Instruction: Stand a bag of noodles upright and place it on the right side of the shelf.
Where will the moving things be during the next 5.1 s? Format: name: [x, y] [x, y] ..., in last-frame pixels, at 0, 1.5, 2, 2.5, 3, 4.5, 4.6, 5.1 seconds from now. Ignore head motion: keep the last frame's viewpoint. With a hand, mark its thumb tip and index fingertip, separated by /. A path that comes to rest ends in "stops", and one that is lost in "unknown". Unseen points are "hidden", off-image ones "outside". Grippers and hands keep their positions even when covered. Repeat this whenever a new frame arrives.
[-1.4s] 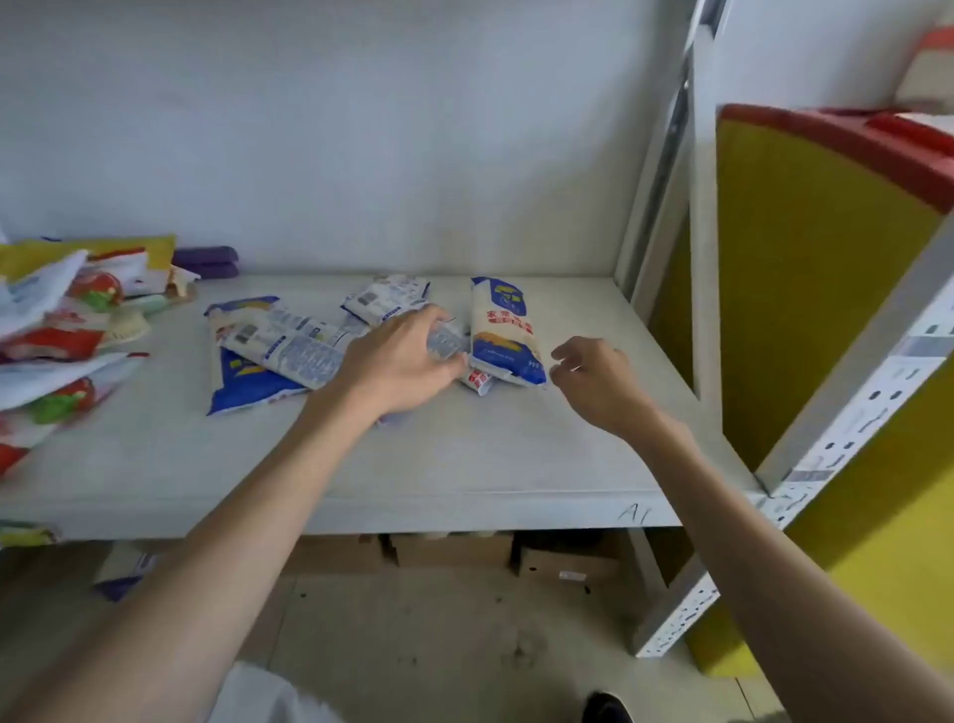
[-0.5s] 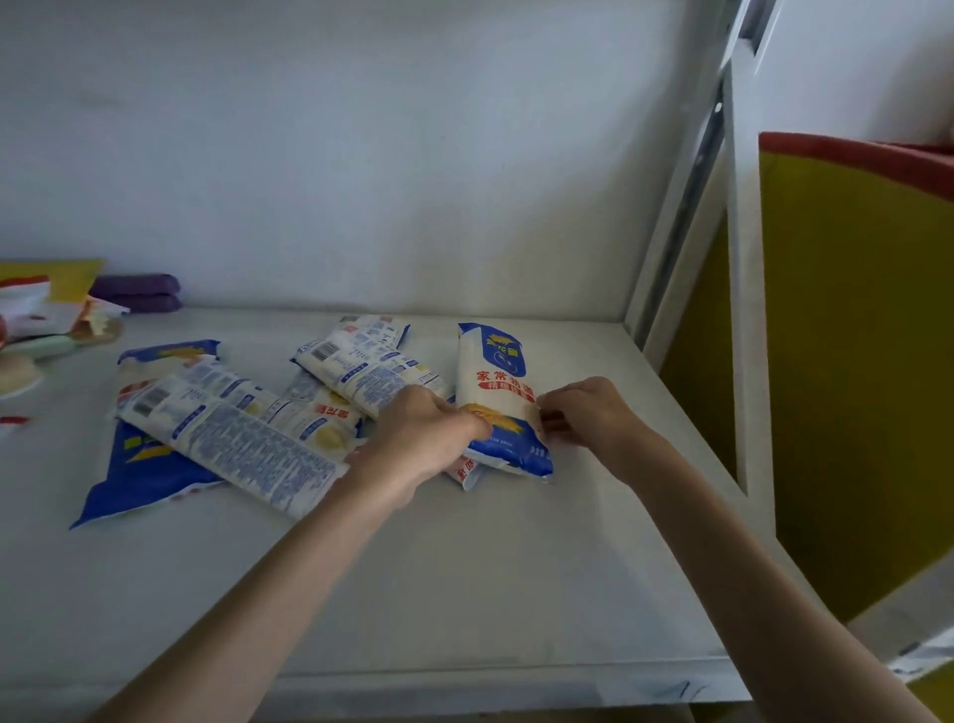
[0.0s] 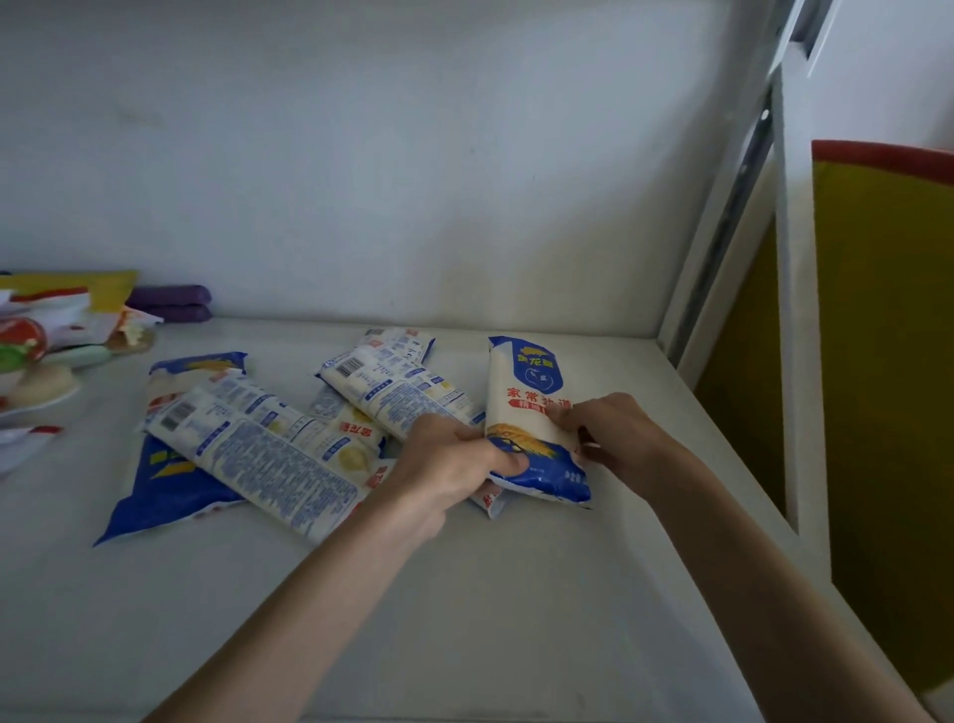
blue and white noodle bag: [534, 417] [619, 365] [628, 371] [626, 368] [624, 362] [599, 277] stops
left hand: [525, 471]/[513, 457] [610, 340]/[576, 307] [629, 369]/[593, 332] [621, 386]/[586, 345] [613, 373]/[582, 342] [594, 286]/[575, 268] [594, 285]/[576, 268] [573, 273]/[532, 261]
right hand: [543, 408]/[556, 417] [627, 411]/[637, 379] [618, 419]/[621, 378] [609, 448]/[613, 402] [607, 435]/[619, 393] [597, 335]/[610, 309] [598, 335]/[610, 310] [608, 344]/[622, 308]

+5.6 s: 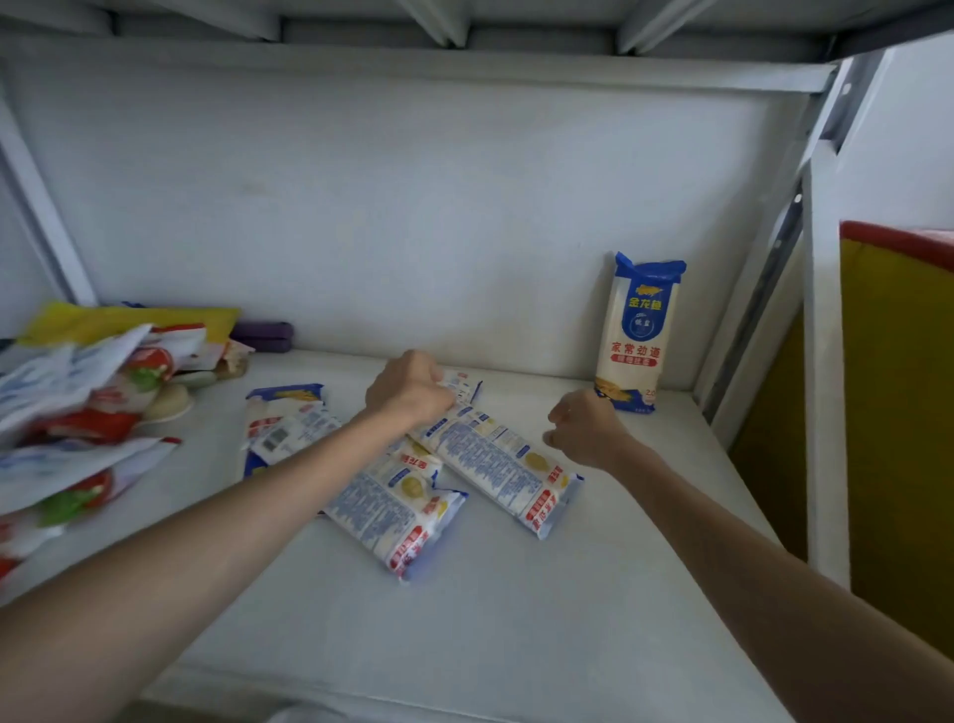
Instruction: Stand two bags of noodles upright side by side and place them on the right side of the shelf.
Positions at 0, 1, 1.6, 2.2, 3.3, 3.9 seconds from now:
blue and white noodle bag: [492, 461] [491, 460] [538, 411] [532, 387] [530, 389] [537, 380]
left hand: [453, 401]/[442, 378] [466, 423]/[438, 404] [528, 379]/[514, 347] [545, 368]/[536, 341] [534, 355]/[527, 332] [532, 391]/[527, 361]
right hand: [545, 433]/[552, 420] [491, 464]/[527, 451] [540, 440]/[551, 422] [534, 430]/[543, 398] [535, 444]/[541, 413] [542, 456]/[549, 424]

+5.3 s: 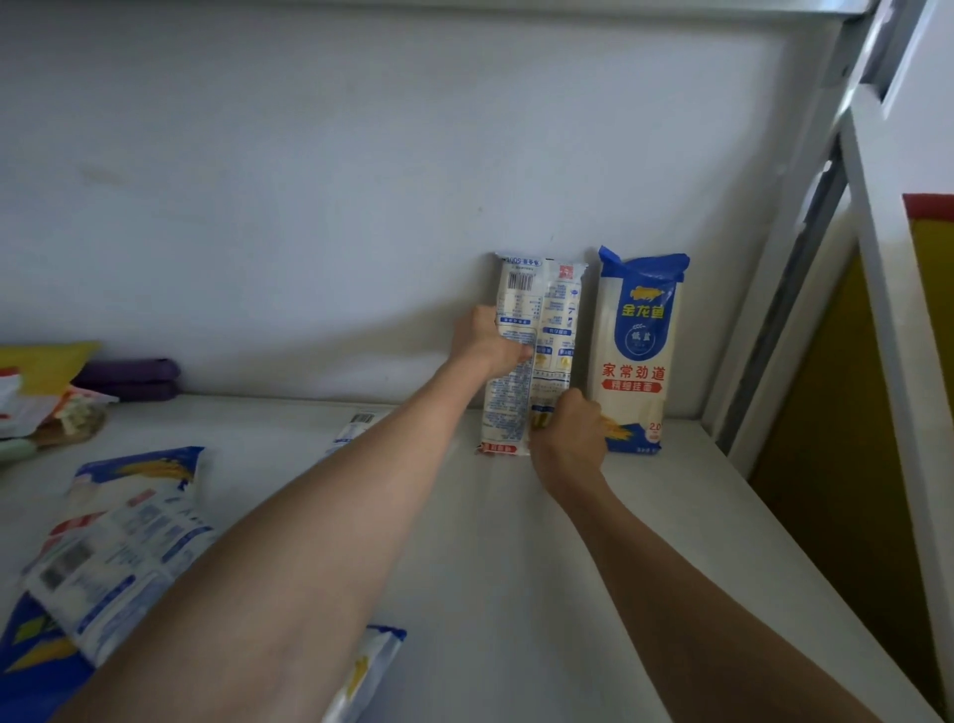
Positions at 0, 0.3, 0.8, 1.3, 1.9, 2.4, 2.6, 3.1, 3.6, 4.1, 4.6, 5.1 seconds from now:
blue and white noodle bag: [142, 574] [142, 574] [142, 574] [133, 691] [130, 711] outside [210, 717] [420, 576] [415, 542] [455, 543] [449, 518] [432, 416]
left hand: [536, 351]/[522, 327] [538, 348]/[519, 338] [344, 439]/[343, 421] [101, 555]/[28, 514] [116, 549]/[89, 537] [164, 524]/[147, 508] [226, 482]/[207, 461] [418, 406]/[417, 364] [454, 485]/[439, 425] [448, 563]/[455, 490] [455, 521]/[450, 470] [443, 429]/[436, 396]
right hand: [544, 425]/[556, 409] [545, 422]/[559, 410] [481, 475]/[488, 472] [231, 702]/[318, 609] [248, 714]/[305, 622] [294, 721]/[324, 687] outside/[393, 690] [433, 630]/[452, 562] [421, 617]/[451, 527] [443, 624]/[453, 545] [469, 595]/[479, 544] [454, 486]/[461, 461]

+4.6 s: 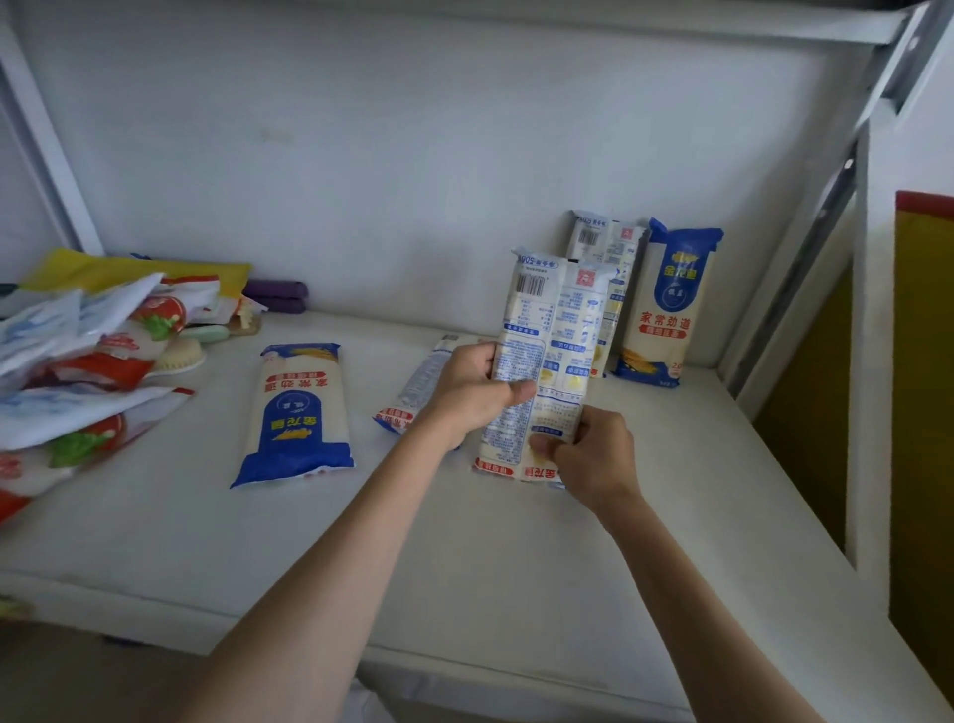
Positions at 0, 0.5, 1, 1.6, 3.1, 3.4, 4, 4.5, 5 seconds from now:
blue and white noodle bag: [544, 367] [525, 322] [520, 286] [524, 278] [487, 275] stops
blue and white noodle bag: [429, 385] [429, 385] [429, 385] [429, 385] [390, 354] [390, 347] [398, 297] [427, 287] [402, 286]
left hand: [533, 392]/[530, 362] [520, 342]/[516, 320] [514, 309]/[510, 290] [520, 302]/[518, 283] [441, 350]/[412, 353] [446, 343]/[419, 353] [445, 283]/[435, 281] [461, 236]/[456, 261] [476, 277]/[487, 280]
right hand: [537, 437]/[544, 412] [524, 382]/[529, 368] [519, 343]/[532, 334] [527, 332]/[539, 326] [439, 382]/[452, 384] [438, 376]/[446, 372] [458, 333]/[479, 326] [497, 318]/[484, 320] [465, 319]/[448, 336]

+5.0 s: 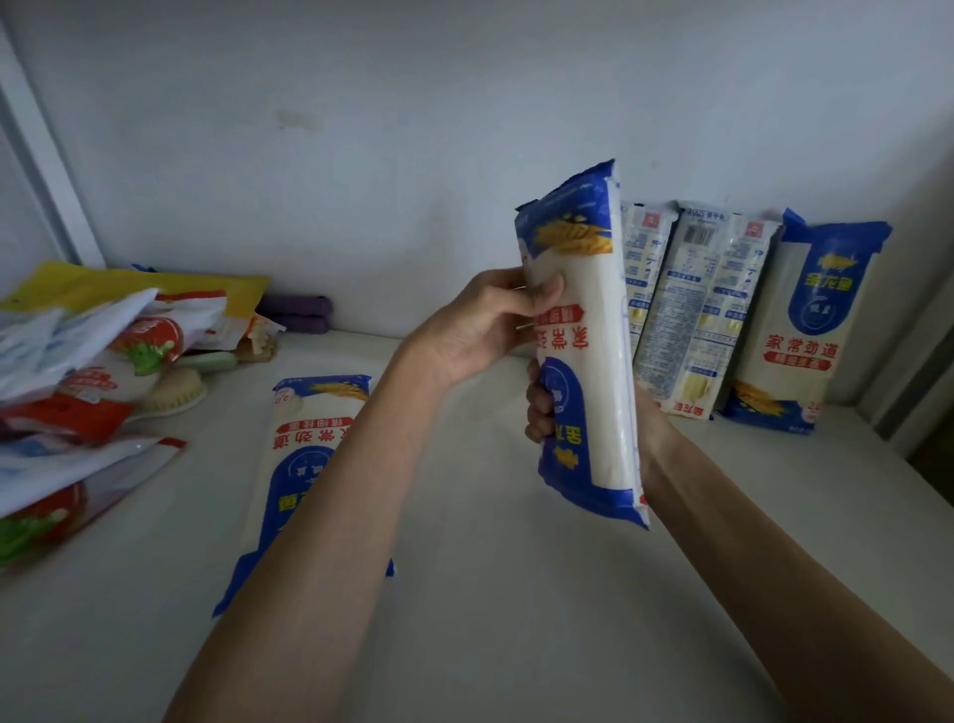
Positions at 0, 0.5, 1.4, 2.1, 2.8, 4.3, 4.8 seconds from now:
blue and white noodle bag: [584, 343] [534, 324] [564, 299] [588, 333] [561, 295] [512, 286] [501, 280]
left hand: [577, 293]/[580, 294] [545, 281]/[530, 266] [499, 263]/[496, 271] [512, 320]/[488, 292] [496, 276]/[488, 272] [506, 335]/[483, 296] [382, 280]/[361, 252]
right hand: [559, 354]/[526, 376] [564, 346]/[531, 349] [642, 303]/[648, 307] [668, 287]/[685, 296] [646, 326]/[633, 325] [507, 348]/[526, 332] [475, 338]/[490, 340]

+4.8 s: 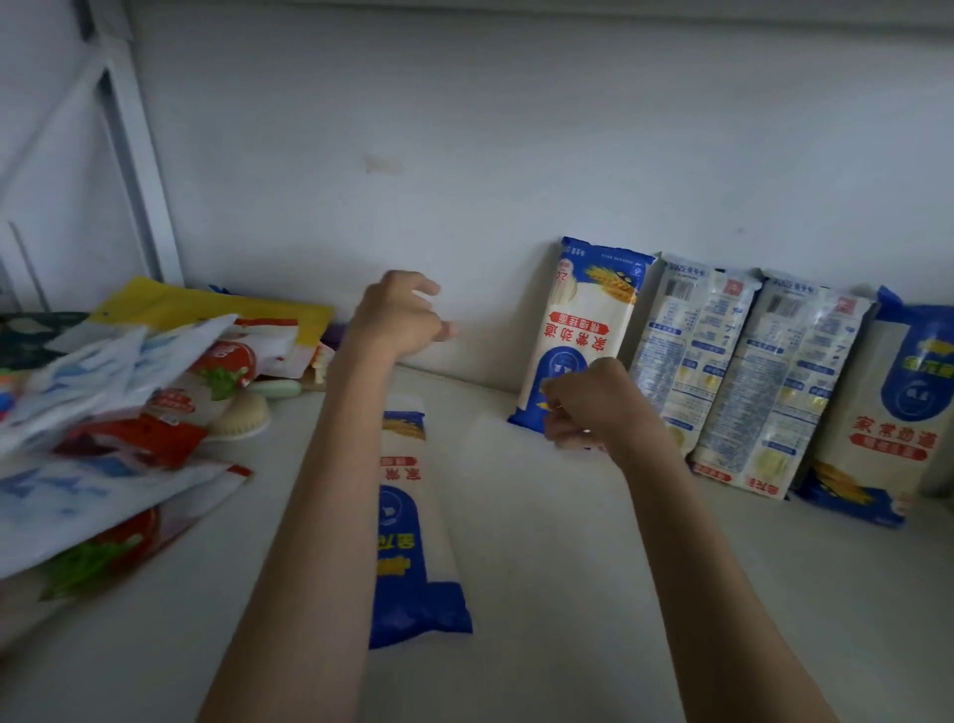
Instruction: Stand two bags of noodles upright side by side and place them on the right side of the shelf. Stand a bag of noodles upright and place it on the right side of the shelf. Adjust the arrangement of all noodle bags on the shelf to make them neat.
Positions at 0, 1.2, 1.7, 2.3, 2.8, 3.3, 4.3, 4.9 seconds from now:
blue and white noodle bag: [686, 356] [686, 356] [686, 356] [686, 356] [686, 356] [686, 356] [686, 356] [703, 367]
blue and white noodle bag: [396, 514] [431, 434] [477, 358] [483, 347] [482, 333] [495, 328] [518, 330] [518, 330]
left hand: [458, 327]/[437, 296] [439, 337]/[406, 333] [484, 289]/[463, 269] [475, 362]/[468, 330] [464, 392]/[460, 361] [471, 382]/[467, 354] [732, 362]/[713, 331] [674, 386]/[656, 355]
right hand: [547, 393]/[559, 395] [459, 381]/[478, 388] [501, 360]/[522, 355] [471, 421]/[497, 392] [489, 397]/[497, 379] [514, 378]/[519, 368] [811, 438]/[806, 432] [799, 441]/[806, 427]

